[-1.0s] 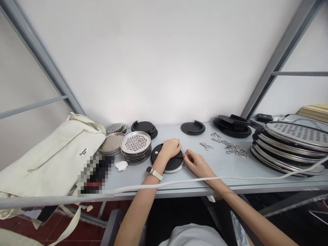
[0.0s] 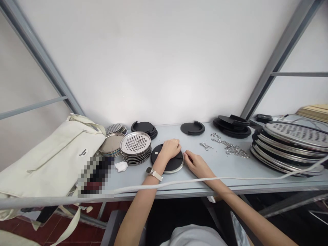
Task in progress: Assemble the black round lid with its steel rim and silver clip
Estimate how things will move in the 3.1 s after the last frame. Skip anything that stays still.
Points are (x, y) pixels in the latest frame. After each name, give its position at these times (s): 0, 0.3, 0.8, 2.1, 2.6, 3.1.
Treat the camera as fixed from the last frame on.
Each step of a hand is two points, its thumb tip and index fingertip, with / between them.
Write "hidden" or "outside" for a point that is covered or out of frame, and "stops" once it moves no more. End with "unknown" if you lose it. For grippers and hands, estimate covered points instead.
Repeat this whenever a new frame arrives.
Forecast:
right hand: (184, 154)/(187, 161) (180, 152)/(178, 157) (181, 154)/(183, 161) (183, 155)/(185, 162) stops

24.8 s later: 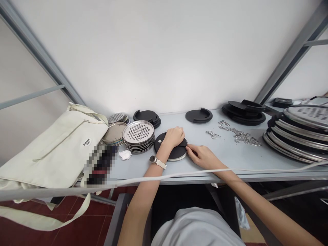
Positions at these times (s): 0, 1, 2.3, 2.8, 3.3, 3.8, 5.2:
left hand: (183, 132)/(182, 134) (183, 132)/(181, 135) (186, 151)/(184, 144) (185, 151)/(184, 143) (185, 150)/(184, 143) (186, 150)/(187, 143) (186, 150)/(188, 143)
right hand: (187, 149)/(189, 156) (190, 143)/(196, 150) (187, 144)/(187, 150) (188, 144)/(187, 150) (187, 144)/(187, 151) (187, 145)/(184, 149) (188, 145)/(185, 148)

